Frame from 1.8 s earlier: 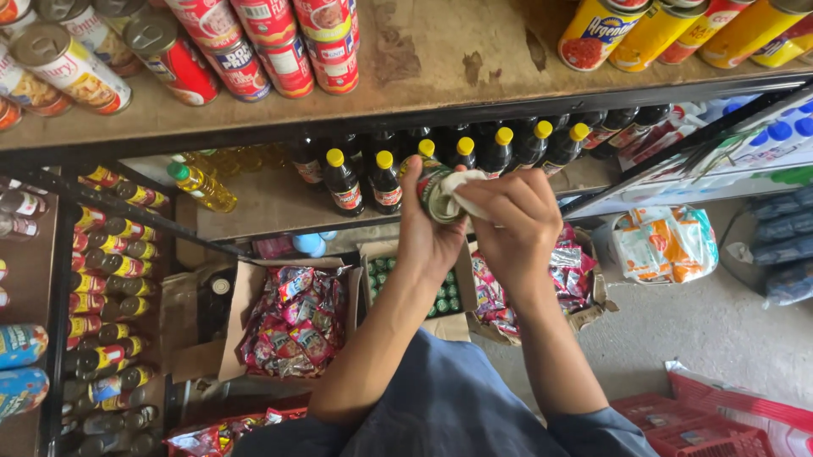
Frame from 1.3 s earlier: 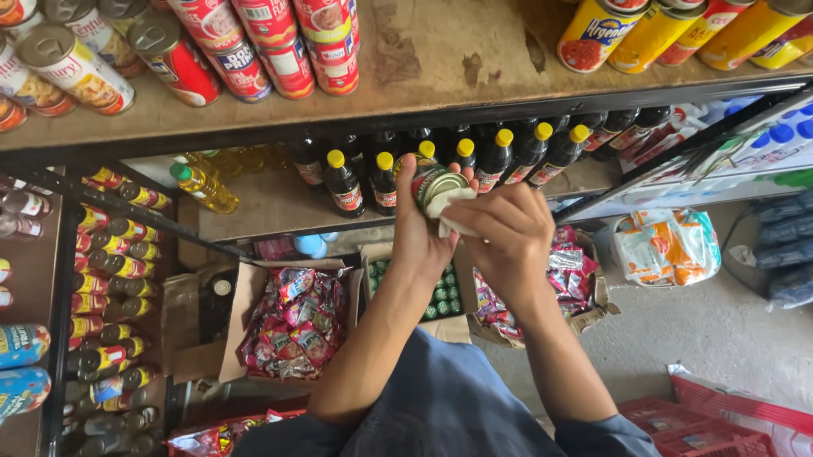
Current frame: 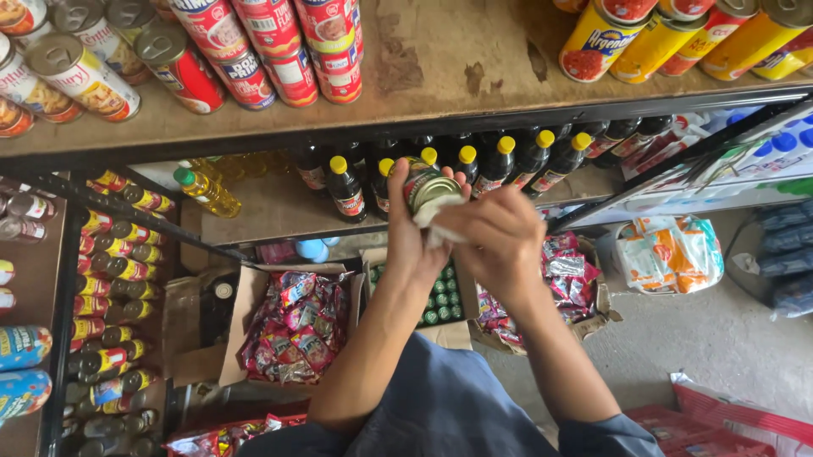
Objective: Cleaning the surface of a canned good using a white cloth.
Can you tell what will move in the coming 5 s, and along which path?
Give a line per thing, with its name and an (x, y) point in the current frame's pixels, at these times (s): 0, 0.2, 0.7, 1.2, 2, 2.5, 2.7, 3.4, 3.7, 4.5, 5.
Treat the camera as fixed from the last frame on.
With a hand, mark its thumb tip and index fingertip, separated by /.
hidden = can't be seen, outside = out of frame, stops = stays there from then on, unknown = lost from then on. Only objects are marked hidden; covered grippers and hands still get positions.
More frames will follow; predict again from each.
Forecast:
green sardine can: (429, 190) (435, 184) (433, 184) (444, 194) (448, 151) outside outside outside outside hidden hidden
white cloth: (437, 217) (439, 202) (440, 214) (471, 195) (465, 196) (458, 72) (466, 60) (469, 68) (463, 70) (509, 199) (499, 274)
left hand: (407, 159)/(448, 169) (420, 164)/(463, 174) (405, 151)/(448, 163) (424, 161)/(463, 176) (444, 121)/(471, 132) outside outside outside outside (509, 225)/(514, 177) (499, 260)/(503, 259)
right hand: (449, 217)/(440, 222) (447, 202)/(437, 208) (454, 210)/(441, 219) (471, 188)/(465, 197) (467, 188)/(462, 193) (466, 78)/(471, 73) (481, 58)/(477, 70) (486, 65)/(467, 60) (483, 67)/(470, 65) (516, 207)/(534, 180) (492, 275)/(506, 270)

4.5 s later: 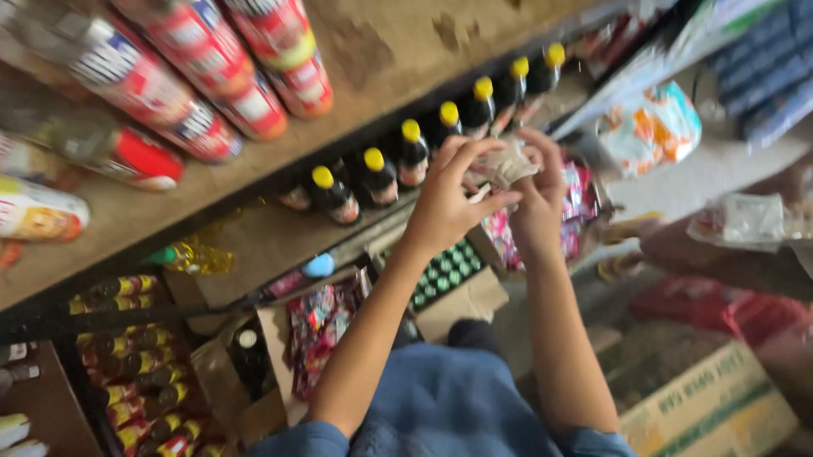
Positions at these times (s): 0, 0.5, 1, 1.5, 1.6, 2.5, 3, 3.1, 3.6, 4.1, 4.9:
green sardine can: hidden hidden hidden (440, 267) (446, 264) (711, 235) outside outside outside outside outside
white cloth: (504, 168) (515, 233) (498, 268) (491, 282) (496, 279) (749, 228) outside outside outside outside outside
left hand: (515, 197)/(503, 144) (510, 220)/(513, 216) (446, 252)/(444, 251) (442, 276)/(439, 258) (448, 273)/(444, 257) (718, 226)/(725, 218) outside outside outside outside outside
right hand: (514, 169)/(524, 133) (508, 237)/(520, 225) (496, 269)/(498, 266) (490, 283)/(488, 281) (494, 281)/(494, 280) (747, 245)/(756, 223) outside outside outside outside outside

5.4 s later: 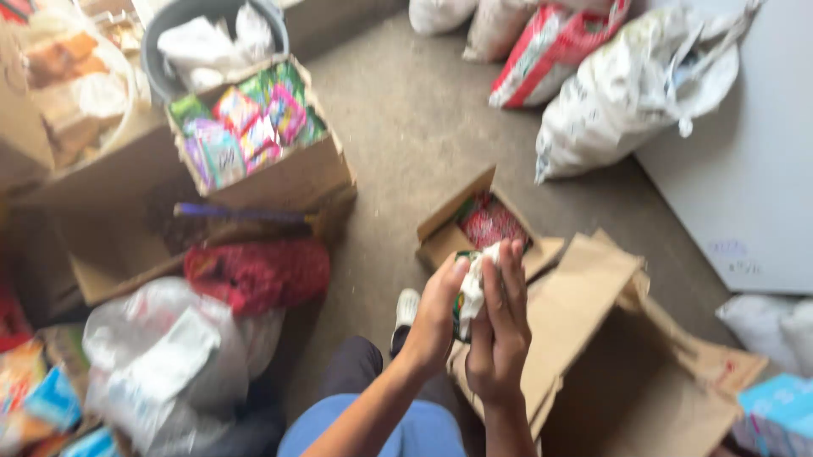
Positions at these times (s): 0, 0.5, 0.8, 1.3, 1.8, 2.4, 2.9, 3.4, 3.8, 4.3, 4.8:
green sardine can: (462, 292) (525, 324) (589, 319) (558, 272) (469, 272) outside outside outside outside outside (579, 291)
white cloth: (475, 282) (528, 361) (608, 343) (573, 298) (504, 281) (396, 445) outside outside outside outside (678, 199)
left hand: (467, 261)/(491, 267) (511, 311)/(533, 311) (594, 306)/(595, 326) (547, 267)/(562, 272) (446, 278)/(478, 272) outside outside outside outside outside (627, 328)/(573, 301)
right hand: (484, 304)/(488, 262) (540, 375)/(537, 337) (622, 356)/(620, 315) (576, 312)/(580, 275) (524, 291)/(501, 258) (402, 410)/outside outside outside outside outside (710, 123)/(662, 215)

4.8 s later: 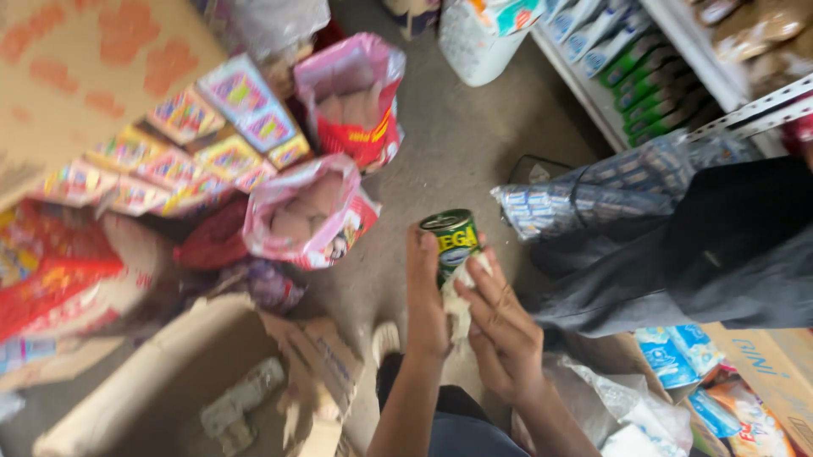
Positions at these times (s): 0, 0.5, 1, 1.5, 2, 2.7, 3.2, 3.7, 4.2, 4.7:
green sardine can: (452, 244) (484, 298) (511, 118) outside outside outside outside outside outside outside
white cloth: (460, 294) (489, 384) (551, 168) outside outside outside outside outside outside outside
left hand: (426, 240)/(443, 241) (473, 303)/(497, 279) (509, 111)/(530, 80) outside outside outside outside outside outside outside
right hand: (475, 326)/(459, 286) (503, 394)/(490, 356) (566, 170)/(558, 115) outside outside outside outside outside outside outside

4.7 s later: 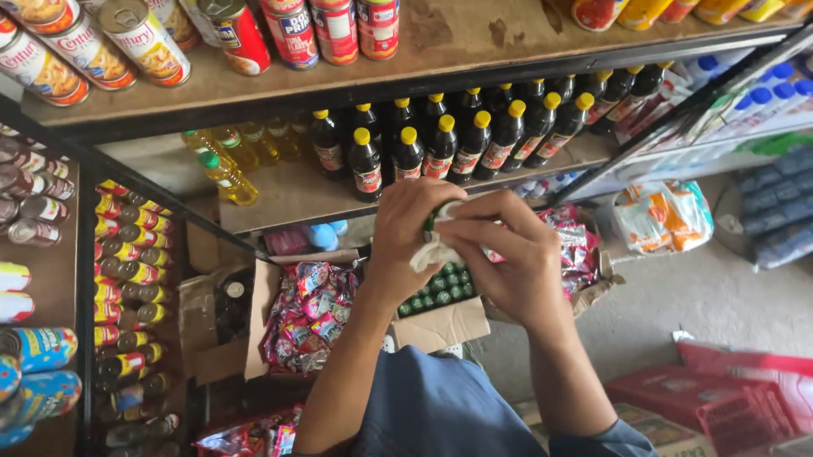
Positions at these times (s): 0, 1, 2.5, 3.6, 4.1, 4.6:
green sardine can: (442, 222) (446, 177) (500, 190) (495, 174) (490, 187) (527, 190)
white cloth: (438, 244) (466, 201) (516, 200) (538, 191) (547, 189) (551, 204)
left hand: (482, 245)/(465, 198) (464, 174)/(454, 147) (508, 188)/(522, 158) (481, 146)/(507, 159) (487, 160)/(501, 167) (518, 156)/(545, 178)
right hand: (445, 230)/(437, 229) (474, 199)/(468, 187) (528, 181)/(519, 187) (518, 216)/(532, 201) (535, 194)/(527, 202) (553, 215)/(538, 219)

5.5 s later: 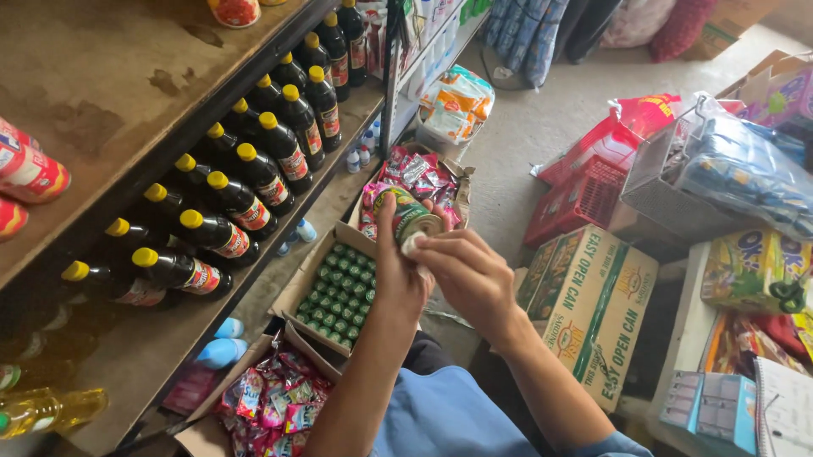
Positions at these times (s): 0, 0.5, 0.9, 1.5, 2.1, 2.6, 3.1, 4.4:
green sardine can: (408, 217) (395, 217) (293, 248) (207, 283) (212, 261) (211, 262) (227, 247) (285, 259)
white cloth: (414, 245) (388, 246) (302, 271) (197, 347) (206, 313) (270, 265) (247, 294) (271, 229)
left hand: (390, 195)/(428, 207) (376, 196)/(419, 206) (258, 230)/(304, 219) (149, 278)/(207, 247) (164, 251)/(222, 225) (190, 248)/(198, 225) (198, 241)/(217, 218) (248, 244)/(244, 206)
right hand: (424, 251)/(410, 260) (392, 248)/(385, 260) (308, 274)/(301, 281) (201, 339)/(195, 362) (216, 307)/(209, 324) (268, 263)/(261, 266) (247, 293)/(244, 295) (255, 231)/(265, 207)

